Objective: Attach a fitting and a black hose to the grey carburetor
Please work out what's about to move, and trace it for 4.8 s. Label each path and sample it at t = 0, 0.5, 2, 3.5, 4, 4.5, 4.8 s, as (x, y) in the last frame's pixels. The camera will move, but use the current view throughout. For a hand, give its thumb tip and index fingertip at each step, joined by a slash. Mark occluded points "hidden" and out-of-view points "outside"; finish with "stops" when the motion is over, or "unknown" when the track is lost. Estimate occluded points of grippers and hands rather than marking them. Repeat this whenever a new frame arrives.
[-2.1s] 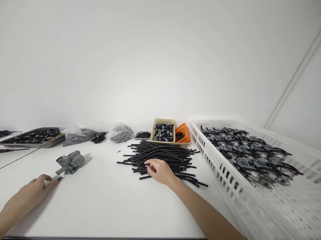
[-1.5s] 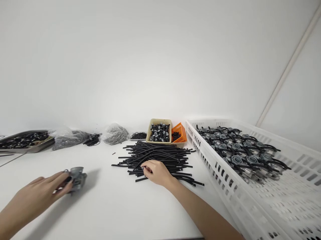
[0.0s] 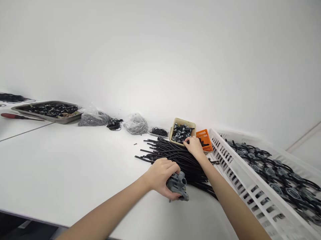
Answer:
curved black fitting with metal cap: hidden (191, 142) (193, 167) (193, 165) stops
left hand: (180, 195)/(177, 176) (180, 194)/(181, 174) (177, 182)/(179, 169) stops
right hand: (184, 141)/(185, 143) (194, 141)/(193, 140) (198, 167)/(198, 166) (198, 164)/(200, 164) (199, 167)/(203, 167) (199, 162)/(203, 163) (199, 165)/(203, 165)

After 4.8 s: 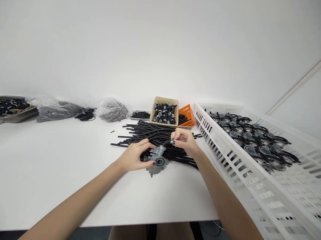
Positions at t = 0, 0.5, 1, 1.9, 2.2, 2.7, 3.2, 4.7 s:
right hand: (171, 143)/(178, 142) (168, 142)/(172, 141) (170, 139)/(174, 138) (170, 140)/(174, 140) (170, 141)/(173, 141) (167, 145)/(163, 141) (163, 149)/(159, 147) (165, 147)/(161, 145)

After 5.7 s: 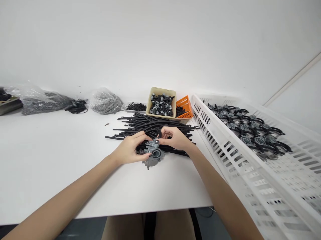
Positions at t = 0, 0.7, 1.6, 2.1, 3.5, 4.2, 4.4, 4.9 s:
right hand: (155, 143)/(161, 140) (160, 141)/(159, 145) (159, 142)/(159, 142) (158, 145)/(160, 139) (155, 146)/(152, 140) (160, 145)/(158, 141) (159, 144)/(154, 144) (156, 145)/(154, 142)

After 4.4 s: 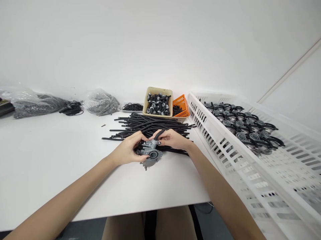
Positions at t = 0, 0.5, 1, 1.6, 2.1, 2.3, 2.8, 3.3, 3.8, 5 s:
grey carburetor: (151, 153) (150, 153) (151, 153) (150, 153) (150, 153) (149, 153) (150, 151) (147, 150) (131, 132) (126, 130)
curved black fitting with metal cap: (159, 135) (158, 136) (158, 136) (157, 136) (157, 136) (156, 136) (156, 137) (159, 130) (132, 112) (125, 109)
left hand: (147, 154)/(147, 144) (147, 154)/(145, 144) (147, 154)/(145, 144) (147, 154)/(146, 144) (146, 154)/(145, 144) (146, 154)/(145, 144) (146, 153)/(144, 139) (137, 139)/(155, 141) (120, 120)/(136, 123) (116, 123)/(120, 120)
right hand: (156, 144)/(152, 144) (153, 145)/(151, 142) (152, 146)/(150, 142) (153, 138)/(152, 137) (155, 138)/(152, 138) (155, 140)/(152, 137) (152, 142)/(151, 142) (151, 136)/(149, 137) (167, 125)/(164, 120) (158, 125)/(161, 126)

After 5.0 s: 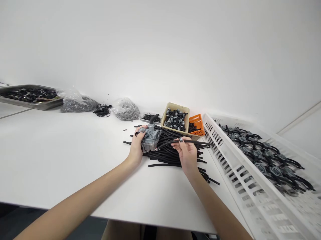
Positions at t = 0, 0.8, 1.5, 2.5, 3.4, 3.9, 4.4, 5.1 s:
grey carburetor: (150, 138) (148, 139) (148, 140) (154, 143) (156, 146) (159, 153) (161, 147) (154, 140)
curved black fitting with metal cap: (153, 120) (152, 120) (154, 123) (158, 122) (161, 125) (166, 132) (165, 128) (161, 125)
black rubber hose: (191, 141) (182, 155) (184, 163) (167, 141) (165, 150) (161, 167) (149, 154) (159, 148)
left hand: (145, 130)/(146, 128) (143, 131)/(145, 128) (143, 136)/(143, 131) (146, 134)/(152, 132) (147, 131)/(160, 138) (152, 135)/(163, 144) unknown
right hand: (180, 139)/(180, 140) (163, 148)/(165, 154) (158, 151)/(164, 158) (163, 149)/(177, 148) (164, 153)/(164, 135) (165, 165)/(169, 129) (167, 153)/(172, 130) (158, 156)/(158, 155)

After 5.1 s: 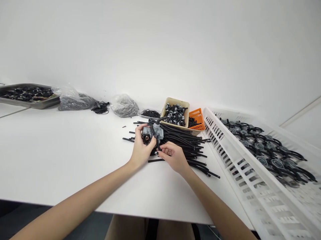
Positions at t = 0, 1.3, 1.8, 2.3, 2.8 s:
grey carburetor: (153, 135) (155, 140) (156, 141) (161, 157) (160, 162)
curved black fitting with metal cap: (160, 121) (160, 120) (162, 122) (173, 137) (174, 143)
black rubber hose: (158, 144) (159, 140) (159, 144) (161, 170) (159, 175)
left hand: (154, 136)/(148, 125) (154, 134)/(150, 129) (155, 135)/(155, 128) (159, 139)/(169, 145) (161, 143)/(171, 152)
right hand: (157, 152)/(158, 151) (161, 146)/(164, 134) (162, 145)/(164, 135) (176, 139)/(170, 134) (176, 143)/(171, 143)

